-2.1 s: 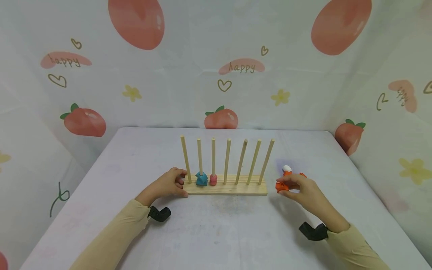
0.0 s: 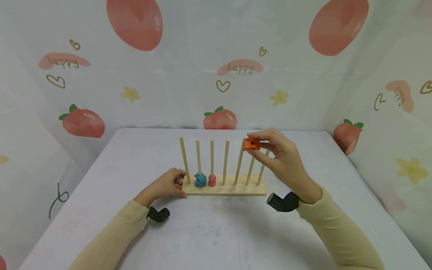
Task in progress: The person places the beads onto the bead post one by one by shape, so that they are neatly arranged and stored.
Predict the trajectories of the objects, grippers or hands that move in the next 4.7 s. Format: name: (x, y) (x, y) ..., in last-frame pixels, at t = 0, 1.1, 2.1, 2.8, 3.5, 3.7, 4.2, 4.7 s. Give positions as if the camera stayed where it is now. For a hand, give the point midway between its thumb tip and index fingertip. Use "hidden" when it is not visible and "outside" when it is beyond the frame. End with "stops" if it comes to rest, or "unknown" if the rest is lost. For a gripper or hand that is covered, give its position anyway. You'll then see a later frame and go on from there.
orange star bead: (252, 144) (233, 132) (229, 137) (228, 138) (224, 181) stops
right hand: (248, 147) (230, 132) (226, 138) (225, 139) (225, 139) (225, 139) (230, 135) (263, 130)

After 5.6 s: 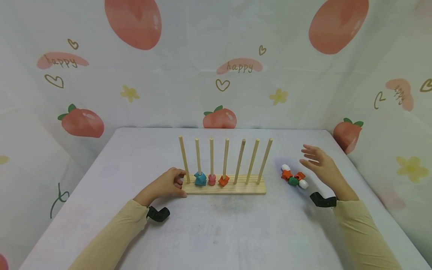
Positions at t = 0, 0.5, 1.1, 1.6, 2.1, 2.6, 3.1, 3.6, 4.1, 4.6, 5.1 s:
orange star bead: (300, 176) (300, 176) (298, 175) (298, 171) (299, 162) (295, 156) (288, 150) (283, 146) (273, 143) (259, 143) (245, 140)
right hand: (301, 153) (301, 170) (298, 175) (296, 170) (298, 160) (293, 158) (286, 153) (281, 148) (270, 146) (256, 146) (241, 143)

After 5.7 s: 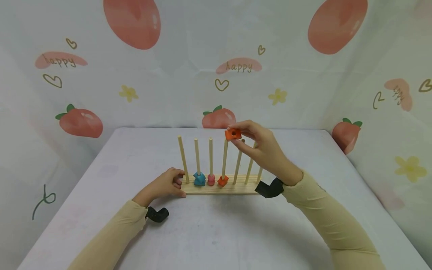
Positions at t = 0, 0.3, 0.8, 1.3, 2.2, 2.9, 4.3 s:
orange star bead: (233, 134) (231, 132) (229, 135) (227, 136) (223, 176) stops
right hand: (229, 136) (228, 134) (226, 136) (224, 137) (223, 138) (224, 138) (289, 138)

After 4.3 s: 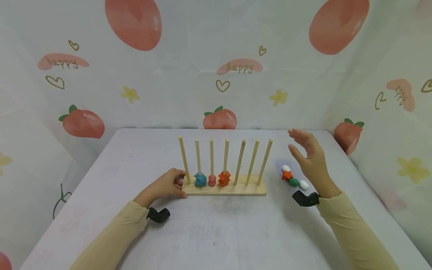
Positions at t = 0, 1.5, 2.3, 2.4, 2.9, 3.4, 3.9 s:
right hand: (290, 139) (286, 178) (287, 179) (287, 179) (286, 173) (283, 169) (279, 169)

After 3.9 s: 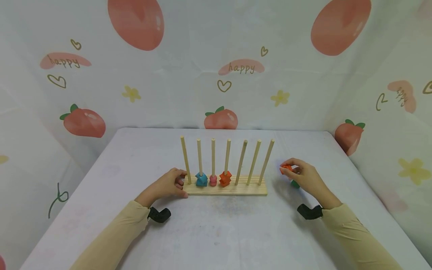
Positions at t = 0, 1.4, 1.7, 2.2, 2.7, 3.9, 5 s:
orange star bead: (286, 170) (282, 161) (285, 155) (288, 142) (280, 134) (237, 133) (231, 138)
right hand: (280, 169) (278, 163) (281, 157) (288, 144) (280, 135) (235, 135) (228, 139)

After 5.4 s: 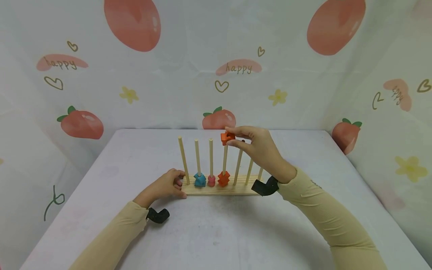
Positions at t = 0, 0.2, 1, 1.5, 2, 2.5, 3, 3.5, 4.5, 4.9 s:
orange star bead: (227, 138) (228, 138) (226, 139) (224, 171) stops
right hand: (225, 138) (225, 138) (223, 139) (223, 139) (223, 139) (224, 139) (242, 138) (265, 143) (300, 151) (302, 158)

